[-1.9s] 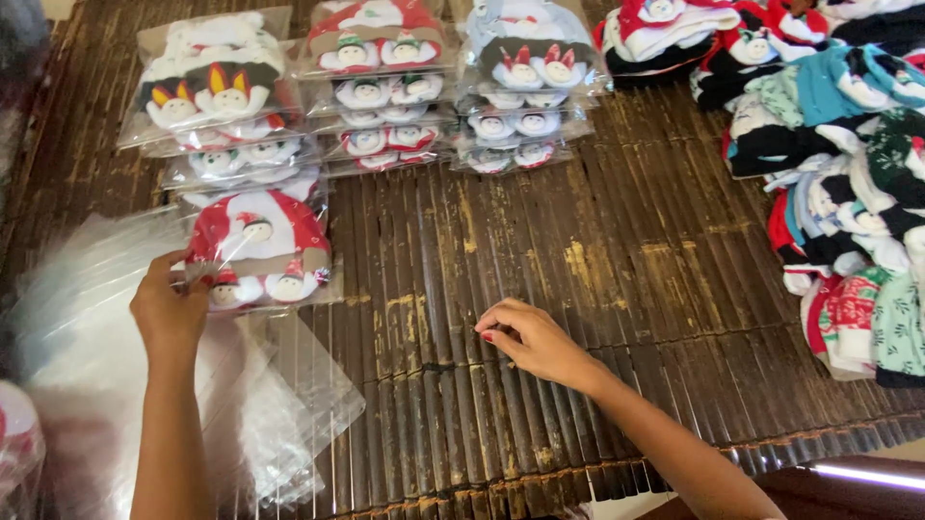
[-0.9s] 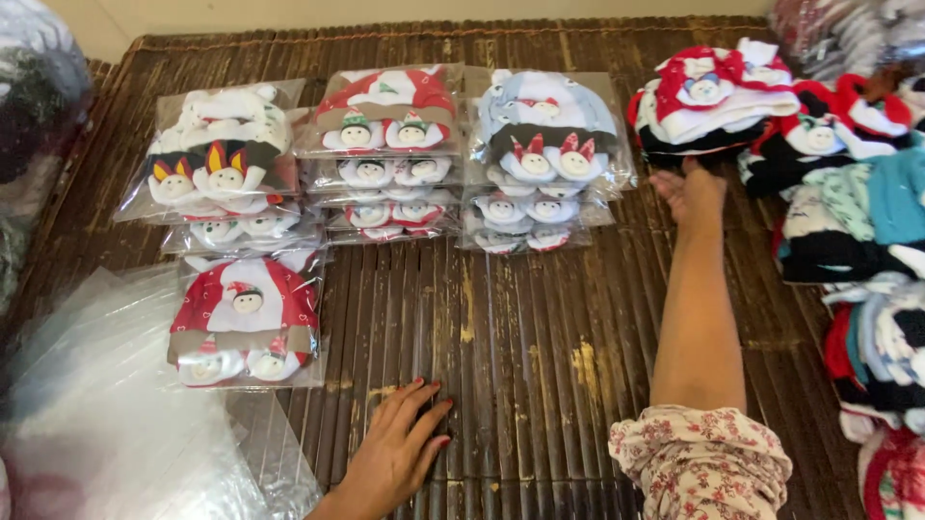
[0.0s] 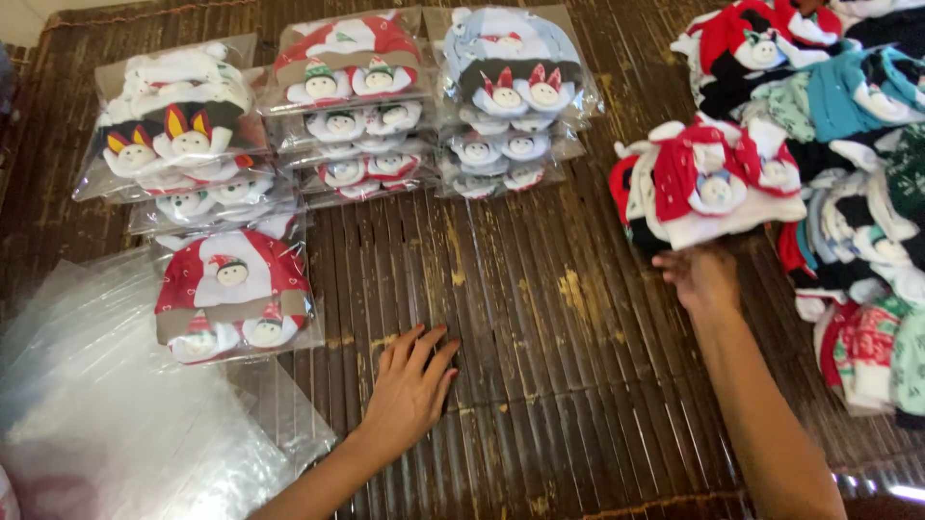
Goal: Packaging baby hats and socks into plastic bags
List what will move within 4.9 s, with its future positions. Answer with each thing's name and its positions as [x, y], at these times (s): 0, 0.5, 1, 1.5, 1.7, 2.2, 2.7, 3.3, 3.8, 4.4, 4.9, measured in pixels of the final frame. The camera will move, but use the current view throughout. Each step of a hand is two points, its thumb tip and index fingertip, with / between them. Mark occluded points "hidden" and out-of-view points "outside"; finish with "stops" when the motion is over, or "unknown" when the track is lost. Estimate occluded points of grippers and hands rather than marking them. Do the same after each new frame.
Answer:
stack of baby hats and socks: [699, 195] [704, 311] [663, 314] stops
red and white baby hat with ears: [723, 181] [731, 306] [707, 304] [687, 290] [687, 262] [458, 364] [458, 367] [458, 357] [456, 352] [459, 351] [460, 361]
red and white baby sock with blue-eared face: [713, 176] [717, 312] [697, 311] [672, 281] [611, 305] [438, 374] [431, 378] [425, 357] [425, 357] [417, 380] [406, 385]
red and white baby sock with blue-eared face: [770, 162] [786, 302] [773, 292] [734, 270] [677, 289] [479, 357] [479, 369] [526, 326] [506, 350] stops
left hand: [452, 370]/[454, 343] [453, 351]/[455, 327] [445, 351]/[445, 326] [442, 351]/[441, 325] [440, 352]/[441, 325] [410, 308]/[438, 318] [417, 373]/[414, 314] [405, 346]/[403, 288] [402, 318]/[409, 301] [416, 314]/[417, 277] [409, 314]/[398, 309]
right hand: [684, 249]/[679, 237] [688, 355]/[675, 362] [674, 389]/[704, 295] [713, 339]/[682, 279] [731, 296]/[727, 254] [478, 385]/[450, 352] [494, 341]/[502, 322] [560, 285]/[544, 279] [435, 411]/[421, 371] [454, 403]/[425, 386] [498, 322]/[498, 318]

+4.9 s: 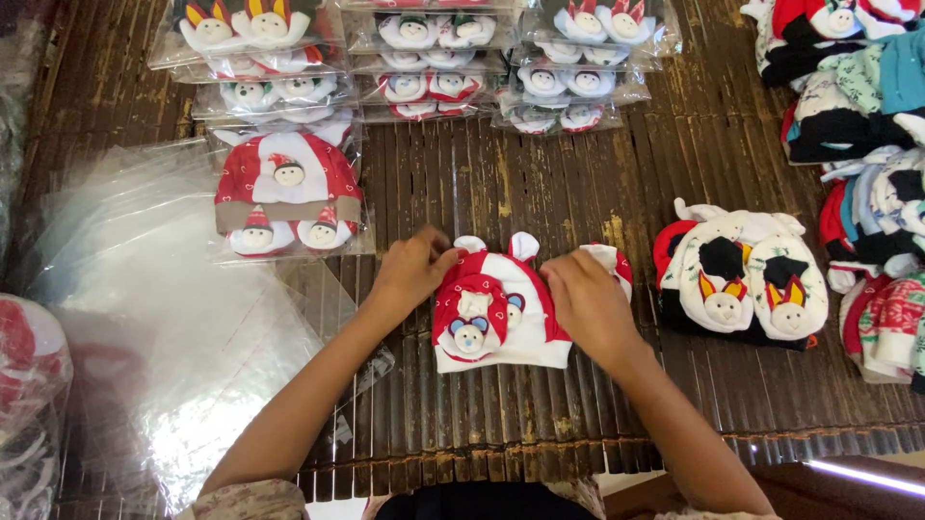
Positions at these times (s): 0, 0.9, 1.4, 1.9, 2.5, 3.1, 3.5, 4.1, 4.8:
red and white baby hat with ears: [503, 308] [513, 283] [515, 278] [515, 278] [514, 278] [509, 283] [508, 281] [514, 273] [509, 263]
red and white baby sock with blue-eared face: [471, 321] [471, 321] [471, 321] [471, 321] [488, 298] [558, 248] [559, 264] [525, 293] [499, 316]
left hand: [458, 255]/[445, 250] [472, 255]/[466, 245] [473, 231]/[466, 206] [473, 232]/[473, 202] [474, 222]/[473, 189] [485, 335]/[490, 316] [481, 299]/[482, 295] [502, 312]/[505, 310] [477, 321]/[488, 297]
right hand: [548, 275]/[546, 272] [531, 211]/[538, 203] [487, 300]/[489, 254] [463, 355]/[474, 289] [481, 338]/[476, 304] [606, 238]/[598, 237] [574, 278]/[578, 265] [485, 343]/[484, 325] [534, 330]/[524, 301]

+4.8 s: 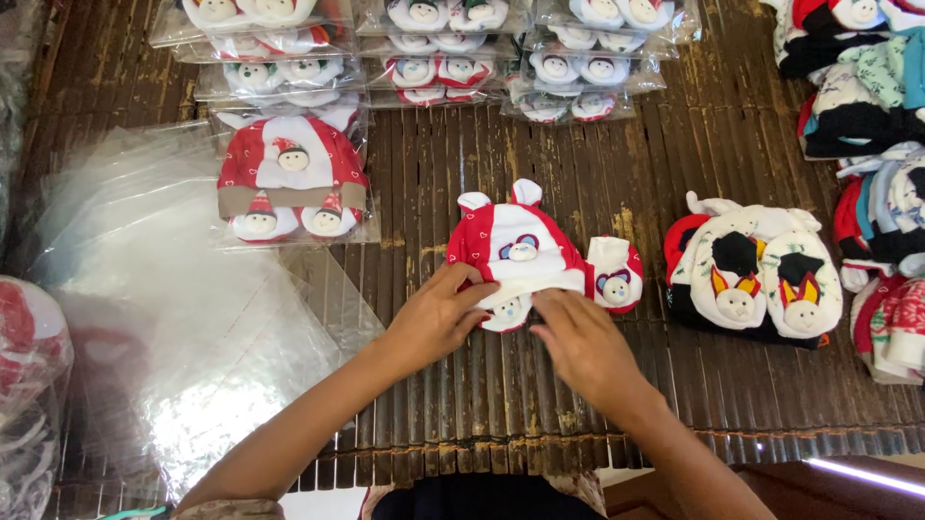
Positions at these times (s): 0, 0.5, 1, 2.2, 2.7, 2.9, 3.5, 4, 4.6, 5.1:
red and white baby sock with blue-eared face: [504, 311] [494, 318] [490, 330] [502, 337] stops
red and white baby sock with blue-eared face: [614, 276] [614, 276] [614, 276] [613, 273] [612, 266] [613, 268] [533, 309] [535, 318] [548, 315] [536, 324]
left hand: [482, 315]/[494, 292] [471, 312]/[494, 288] [464, 312]/[493, 289] [485, 305]/[493, 305] [508, 302]/[515, 290] [508, 281]/[506, 274] [521, 283]/[512, 283] [524, 300]/[531, 284] [522, 290]/[523, 279] [516, 300]/[514, 300]
right hand: [540, 326]/[531, 296] [512, 332]/[509, 326] [505, 348]/[504, 347] [598, 310]/[601, 295] [607, 291]/[598, 269] [629, 269]/[627, 259] [526, 319]/[508, 306] [537, 343]/[537, 302] [565, 299]/[565, 284] [581, 310]/[573, 308]

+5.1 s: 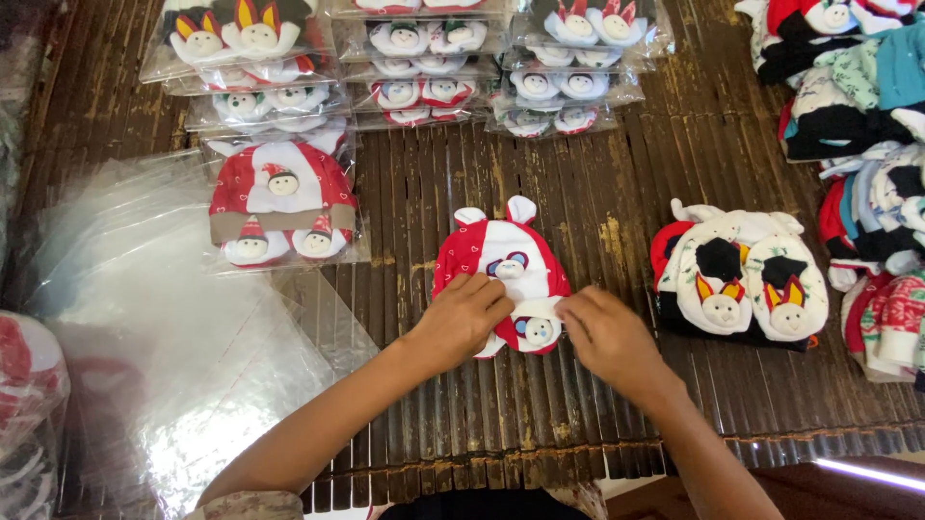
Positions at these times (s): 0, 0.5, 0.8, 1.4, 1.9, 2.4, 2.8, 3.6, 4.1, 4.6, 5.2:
red and white baby hat with ears: [503, 269] [494, 270] [485, 270] stops
red and white baby sock with blue-eared face: [490, 344] [490, 344] [490, 344] [490, 344] [490, 344] [490, 344] [490, 344] [490, 344] [459, 331] [471, 337] [471, 337]
red and white baby sock with blue-eared face: [533, 331] [533, 331] [533, 331] [533, 331] [533, 331] [533, 331] [533, 331] [533, 331] [513, 332] [501, 326] [495, 320]
left hand: [504, 308]/[502, 309] [454, 318]/[464, 308] [437, 320]/[441, 316] [502, 300]/[519, 266] [486, 310]/[500, 275] [488, 308]/[501, 278] [467, 225]/[457, 194] [459, 225]/[454, 164] [470, 319]/[469, 305] [467, 308]/[467, 307] [466, 306]/[463, 311]
right hand: [568, 315]/[561, 314] [545, 279]/[539, 274] [532, 278]/[531, 275] [526, 262]/[528, 250] [509, 217]/[517, 199] [504, 188]/[515, 186] [540, 214]/[526, 201] [510, 295]/[501, 286] [516, 313]/[509, 309] [500, 340]/[505, 333] [492, 322]/[499, 324]

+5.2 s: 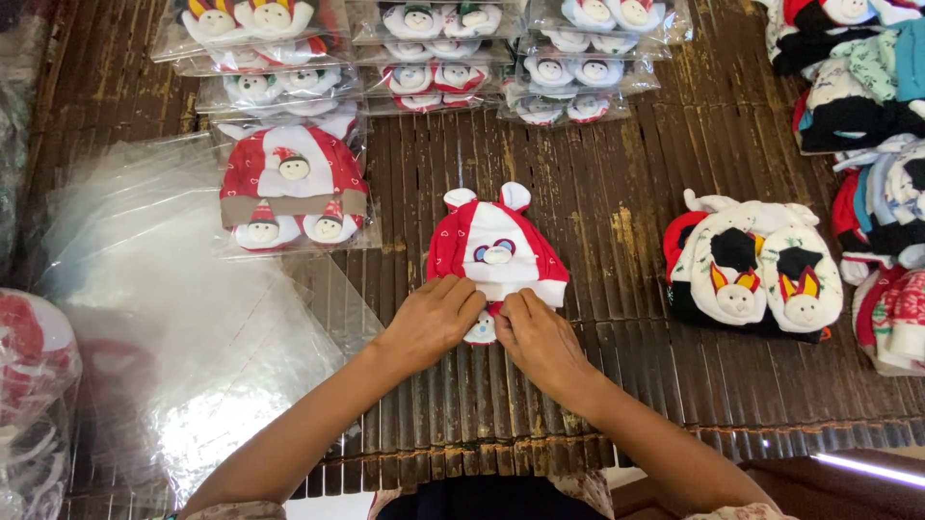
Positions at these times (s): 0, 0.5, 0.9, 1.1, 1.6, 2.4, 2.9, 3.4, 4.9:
red and white baby sock with blue-eared face: [504, 312] [525, 318] [526, 319] [522, 319] stops
left hand: [476, 298]/[472, 302] [477, 303]/[491, 297] [488, 314]/[500, 295] [498, 310]/[511, 295] [496, 303]/[531, 291] [478, 312]/[477, 308] [470, 331]/[470, 333] [447, 342]/[449, 340] [257, 351]/[257, 343]
right hand: [501, 314]/[508, 316] [530, 288]/[517, 280] [539, 333]/[530, 316] [534, 338]/[525, 316] [527, 340]/[523, 318] [564, 316]/[551, 296] [502, 315]/[504, 286] [496, 321]/[511, 295] [516, 307]/[513, 298]

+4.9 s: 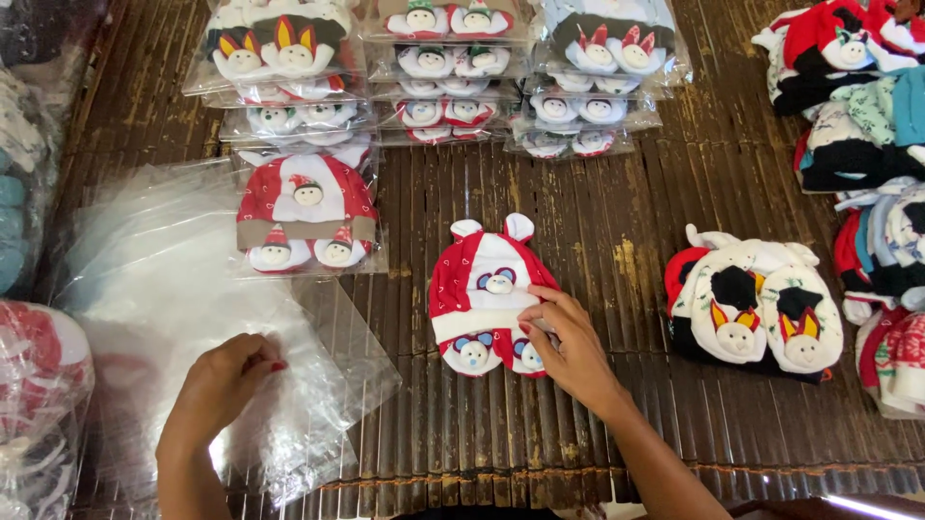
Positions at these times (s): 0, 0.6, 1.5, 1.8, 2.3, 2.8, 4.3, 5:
red and white baby hat with ears: [493, 283] [493, 283] [493, 283] [493, 283] [493, 283] [493, 283] [516, 359] [509, 355]
red and white baby sock with blue-eared face: [471, 352] [471, 352] [471, 352] [471, 352] [471, 352] [471, 352] [508, 424] [511, 423]
red and white baby sock with blue-eared face: [526, 354] [526, 354] [526, 354] [526, 354] [526, 354] [526, 354] [566, 424] [565, 426]
clear plastic bag: [238, 296] [365, 299] [488, 235] [488, 231] [487, 232] [471, 210] [475, 204] [530, 226]
left hand: [272, 371]/[274, 363] [427, 366]/[449, 364] [476, 318]/[482, 310] [469, 289]/[477, 283] [440, 285]/[464, 276] [464, 257]/[473, 251] [486, 249]/[496, 248] [487, 298]/[505, 292]
right hand: [526, 333]/[523, 325] [519, 346]/[508, 317] [560, 295]/[556, 303] [554, 295]/[543, 291] [560, 294]/[550, 273] [556, 294]/[568, 270] [544, 361]/[534, 332] [534, 338]/[533, 320]

